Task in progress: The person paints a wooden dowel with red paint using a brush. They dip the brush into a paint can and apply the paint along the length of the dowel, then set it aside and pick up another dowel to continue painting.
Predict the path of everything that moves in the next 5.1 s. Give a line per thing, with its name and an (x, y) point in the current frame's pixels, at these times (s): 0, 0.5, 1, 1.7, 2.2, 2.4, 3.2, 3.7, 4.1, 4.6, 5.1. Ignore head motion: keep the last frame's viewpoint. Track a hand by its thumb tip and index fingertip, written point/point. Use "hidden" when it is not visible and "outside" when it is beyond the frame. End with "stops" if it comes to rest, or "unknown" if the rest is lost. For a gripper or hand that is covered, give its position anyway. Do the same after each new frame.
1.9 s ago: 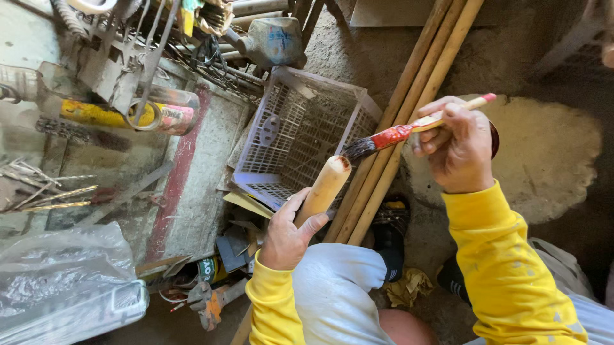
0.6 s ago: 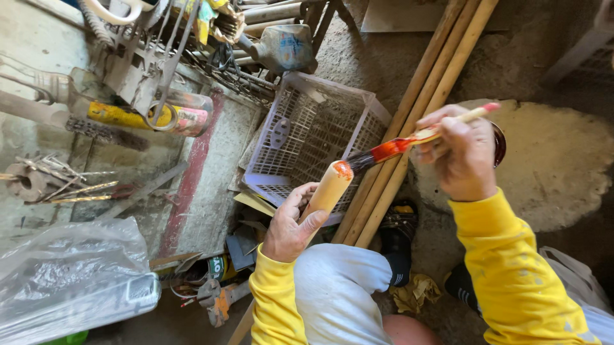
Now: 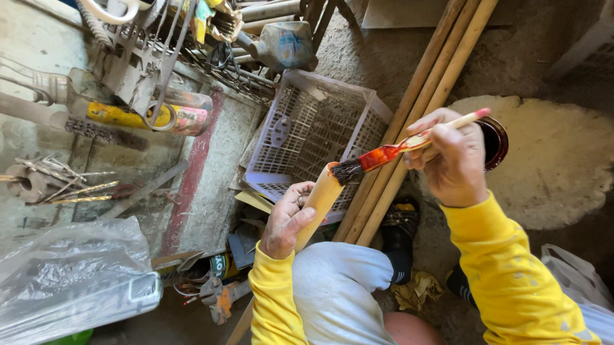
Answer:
long wooden dowel: (317, 204) (317, 204) (316, 201) (316, 202) (317, 203) (316, 204) (314, 208) (314, 208) (315, 209) (311, 234) (309, 231)
paintbrush with wooden handle: (405, 146) (408, 144) (417, 142) (421, 142) (403, 151) (424, 143) (425, 147) (424, 157) (427, 162) (404, 171) (414, 179)
left hand: (311, 211)/(317, 186) (325, 220)/(324, 192) (312, 209)/(316, 182) (309, 209)/(322, 184) (323, 216)/(314, 186) (312, 216)/(312, 184) (326, 221)/(310, 188) (314, 219)/(309, 186) (310, 223)/(310, 187) (300, 234)/(320, 201) (299, 223)/(318, 206)
right hand: (441, 127)/(423, 133) (443, 126)/(422, 133) (447, 127)/(427, 130) (454, 127)/(433, 134) (438, 134)/(417, 137) (458, 130)/(438, 136) (456, 132)/(439, 139) (456, 143)/(439, 150) (465, 148)/(446, 149) (444, 152)/(422, 154) (450, 161)/(429, 169)

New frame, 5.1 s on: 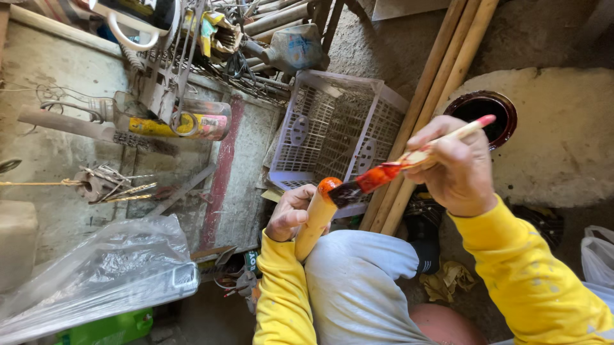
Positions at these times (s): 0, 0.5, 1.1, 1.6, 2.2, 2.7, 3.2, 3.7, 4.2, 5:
long wooden dowel: (316, 220) (317, 223) (314, 226) (297, 221) (302, 222) (326, 208) (352, 210) (370, 210) (367, 202) (373, 200)
paintbrush with wooden handle: (407, 161) (416, 151) (451, 136) (394, 169) (397, 176) (416, 150) (470, 152) (519, 162) (455, 189) (467, 175)
left hand: (304, 213)/(324, 198) (305, 217)/(327, 213) (307, 264)/(313, 249) (307, 239)/(283, 236) (302, 259)/(290, 251) (320, 255)/(311, 249) (349, 252)/(339, 237) (366, 243)/(354, 227) (359, 241)/(350, 226) (356, 247)/(347, 246)
right hand: (439, 140)/(421, 150) (446, 134)/(426, 140) (487, 130)/(466, 133) (413, 165)/(400, 155) (402, 173)/(397, 169) (408, 154)/(407, 146) (488, 146)/(478, 142) (540, 158)/(529, 152) (482, 214)/(453, 195) (491, 193)/(496, 163)

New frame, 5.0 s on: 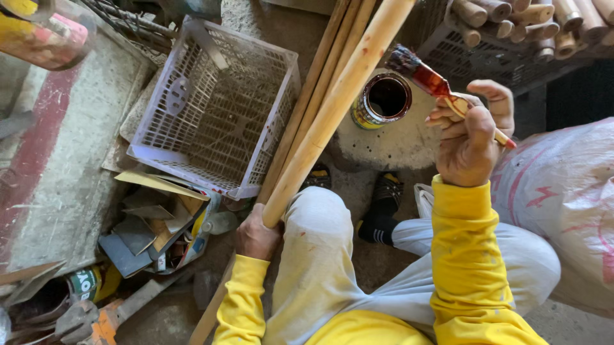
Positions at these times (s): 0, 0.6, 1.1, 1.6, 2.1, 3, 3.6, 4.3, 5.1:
long wooden dowel: (300, 161) (296, 171) stops
paintbrush with wooden handle: (453, 100) (409, 88) (380, 105) (367, 122) (402, 81) (442, 51) (402, 77) (344, 164) (365, 145)
left hand: (277, 213)/(266, 214) (271, 228)/(259, 226) (274, 229)/(259, 223) (272, 225)/(261, 222) (271, 227)/(262, 222) (273, 227)/(262, 226) (270, 228)/(260, 217) (272, 223)/(259, 220) (268, 227)/(258, 215)
right hand: (480, 108)/(477, 89) (411, 104)/(416, 87) (403, 104)/(388, 93) (375, 131)/(369, 118) (402, 101)/(399, 94) (453, 56)/(449, 47) (406, 100)/(404, 80) (355, 178)/(347, 164) (378, 162)/(373, 146)

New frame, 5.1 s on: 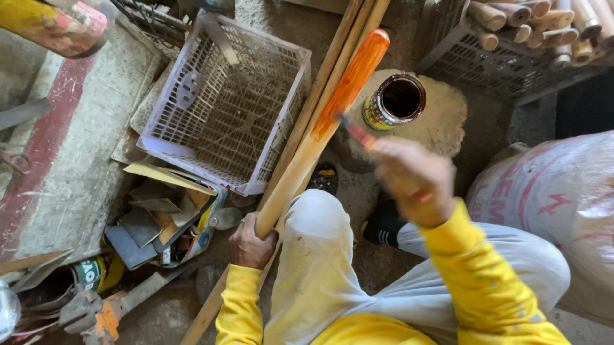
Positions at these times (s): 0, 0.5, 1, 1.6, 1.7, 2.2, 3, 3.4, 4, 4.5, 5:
paintbrush with wooden handle: (374, 149) (399, 104) (370, 140) (382, 130) (409, 101) (398, 89) (405, 94) (433, 100) (456, 103) (412, 117) (432, 130)
right hand: (387, 166)/(383, 150) (402, 129)/(399, 112) (386, 144)/(378, 138) (403, 143)/(396, 128) (418, 117)/(415, 99) (402, 113)/(395, 96) (395, 95)/(398, 90) (437, 94)/(435, 93) (467, 93)/(461, 97) (416, 127)/(413, 119) (441, 136)/(439, 122)

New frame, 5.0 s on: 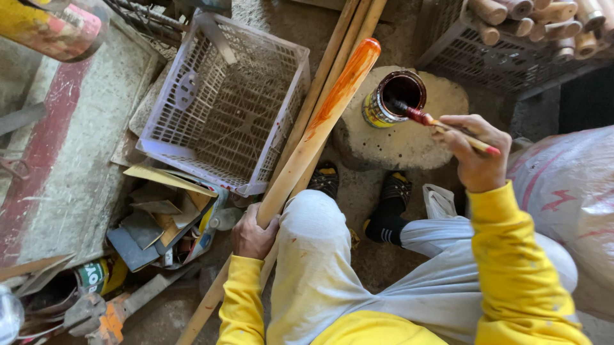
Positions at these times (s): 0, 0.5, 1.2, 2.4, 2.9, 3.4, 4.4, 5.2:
paintbrush with wooden handle: (436, 126) (379, 121) (414, 84) (391, 88) (359, 150) (363, 139) (344, 177) (361, 152)
right hand: (446, 132)/(444, 118) (382, 141)/(382, 121) (424, 98)/(424, 82) (393, 109)/(392, 85) (377, 155)/(360, 142) (378, 157)/(370, 137) (355, 194)/(349, 176) (367, 164)/(361, 146)

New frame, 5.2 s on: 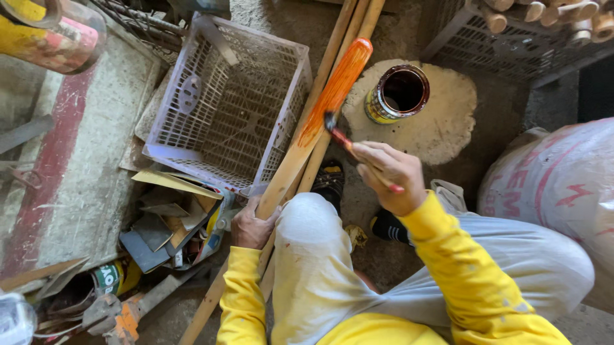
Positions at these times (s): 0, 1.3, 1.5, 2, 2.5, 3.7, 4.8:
long wooden dowel: (292, 165) (292, 164) (292, 164) (292, 163) (295, 163) (300, 151) (302, 144)
paintbrush with wooden handle: (356, 150) (366, 120) (392, 87) (364, 133) (382, 114) (427, 91) (452, 102)
left hand: (280, 207)/(265, 198) (278, 205)/(261, 196) (279, 204)/(261, 195) (281, 205)/(264, 193) (284, 206)/(269, 193) (287, 199)/(274, 187) (290, 193)/(271, 180)
right hand: (362, 162)/(356, 144) (377, 129)/(366, 105) (392, 113)/(389, 92) (395, 140)/(370, 135) (388, 139)/(385, 119) (431, 90)/(428, 83) (463, 93)/(457, 96)

